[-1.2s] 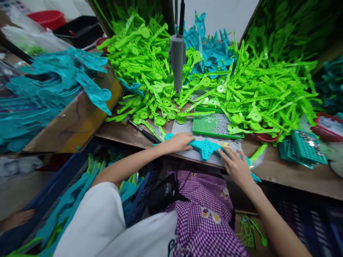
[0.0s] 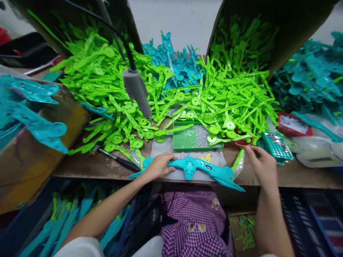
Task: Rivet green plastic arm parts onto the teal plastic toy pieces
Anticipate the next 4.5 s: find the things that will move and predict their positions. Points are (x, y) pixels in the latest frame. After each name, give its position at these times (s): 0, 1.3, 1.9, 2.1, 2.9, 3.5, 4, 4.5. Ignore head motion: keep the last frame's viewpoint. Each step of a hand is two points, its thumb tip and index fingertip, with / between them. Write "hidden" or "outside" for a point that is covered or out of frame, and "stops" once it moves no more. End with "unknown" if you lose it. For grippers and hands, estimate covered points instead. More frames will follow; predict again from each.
small teal plastic insert: hidden hidden (237, 141) (224, 149) hidden hidden hidden hidden
right hand: (245, 148)/(243, 147) (226, 141)/(224, 140) (237, 143)/(235, 140) (230, 153)/(224, 148) (211, 163)/(209, 159) (205, 165)/(206, 166) stops

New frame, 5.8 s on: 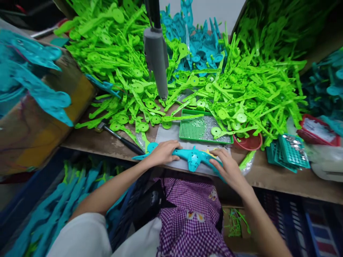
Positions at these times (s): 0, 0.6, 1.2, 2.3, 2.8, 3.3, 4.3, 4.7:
grey electric screwdriver: (156, 61) (156, 61) (216, 98) (221, 99) (260, 149) (254, 145) (212, 102) (216, 101)
right hand: (210, 160)/(208, 154) (149, 92)/(161, 73) (199, 96)/(197, 101) (206, 95)/(200, 97) (252, 160)/(231, 149) (245, 155)/(228, 147) (197, 99)/(194, 104) (200, 99)/(196, 103)

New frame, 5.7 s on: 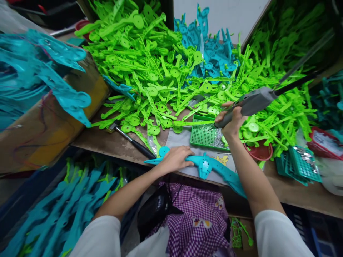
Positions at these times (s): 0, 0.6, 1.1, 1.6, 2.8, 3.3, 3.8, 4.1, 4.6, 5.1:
grey electric screwdriver: (248, 106) (231, 104) (241, 102) (251, 139) (219, 89) (216, 94) (213, 95) (221, 93) (263, 157) (256, 176)
green plastic arm part: (191, 124) (191, 124) (191, 124) (191, 124) (189, 114) (190, 108) stops
right hand: (235, 106)/(224, 107) (222, 102)/(217, 106) (232, 100)/(224, 104) (243, 147)/(222, 143) (210, 82)/(206, 89) (206, 95)/(201, 100) (205, 95)/(200, 101) (213, 93)/(206, 98) (260, 168)/(229, 155) (242, 192)/(220, 171)

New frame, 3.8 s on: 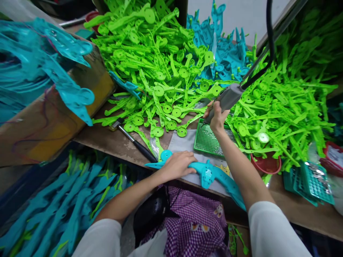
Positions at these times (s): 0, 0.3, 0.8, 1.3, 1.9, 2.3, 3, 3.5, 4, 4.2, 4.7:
teal plastic toy bow with green arms: (207, 173) (208, 174) (207, 178) (210, 183) (215, 192) (215, 183) (219, 185) (226, 193) (222, 189) (225, 190) (214, 178)
grey electric screwdriver: (225, 101) (234, 99) (283, 183) (270, 201) (300, 206) (312, 203) (297, 183) (277, 169) (301, 198) (321, 215) (293, 208)
left hand: (196, 172)/(197, 163) (197, 172)/(197, 163) (196, 172)/(197, 163) (197, 171)/(198, 162) (205, 182)/(209, 171) (210, 185)/(211, 184) (209, 193)/(212, 189) (211, 170)/(210, 172) (219, 122)/(216, 120) (213, 156)/(215, 145) (195, 166)/(199, 158)
right hand: (215, 101)/(209, 106) (225, 100)/(216, 104) (279, 197)/(239, 172) (253, 217)/(226, 186) (289, 218)/(251, 182) (297, 214)/(257, 183) (273, 186)/(249, 167) (259, 171)/(243, 158) (286, 212)/(250, 180) (300, 226)/(257, 189) (280, 223)/(246, 187)

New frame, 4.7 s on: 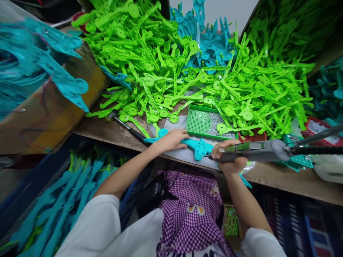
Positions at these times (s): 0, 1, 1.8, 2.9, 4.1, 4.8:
teal plastic toy bow with green arms: (200, 148) (198, 148) (198, 146) (193, 150) (191, 150) (195, 150)
grey electric screwdriver: (255, 151) hidden (228, 87) (206, 118) (202, 121) (205, 115)
left hand: (187, 147)/(191, 139) (187, 147)/(190, 140) (187, 149)/(189, 143) (184, 150)/(187, 142) (188, 151)/(188, 141) (158, 139)/(156, 143)

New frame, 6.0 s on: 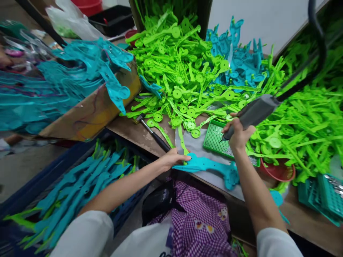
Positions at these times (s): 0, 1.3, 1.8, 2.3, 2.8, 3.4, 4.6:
grey electric screwdriver: (252, 116) (257, 112) (241, 106) (260, 107) (219, 137) (211, 137) (256, 114)
left hand: (191, 159)/(189, 153) (192, 155)/(189, 151) (191, 154)/(189, 149) (192, 155)/(190, 152) (191, 157)/(192, 150) (191, 157)/(191, 149) (182, 168)/(180, 171)
right hand: (235, 118)/(231, 119) (241, 112)/(236, 110) (230, 106)/(226, 108) (247, 107)/(240, 106) (202, 143)/(197, 138) (191, 146)/(192, 144) (240, 114)/(235, 115)

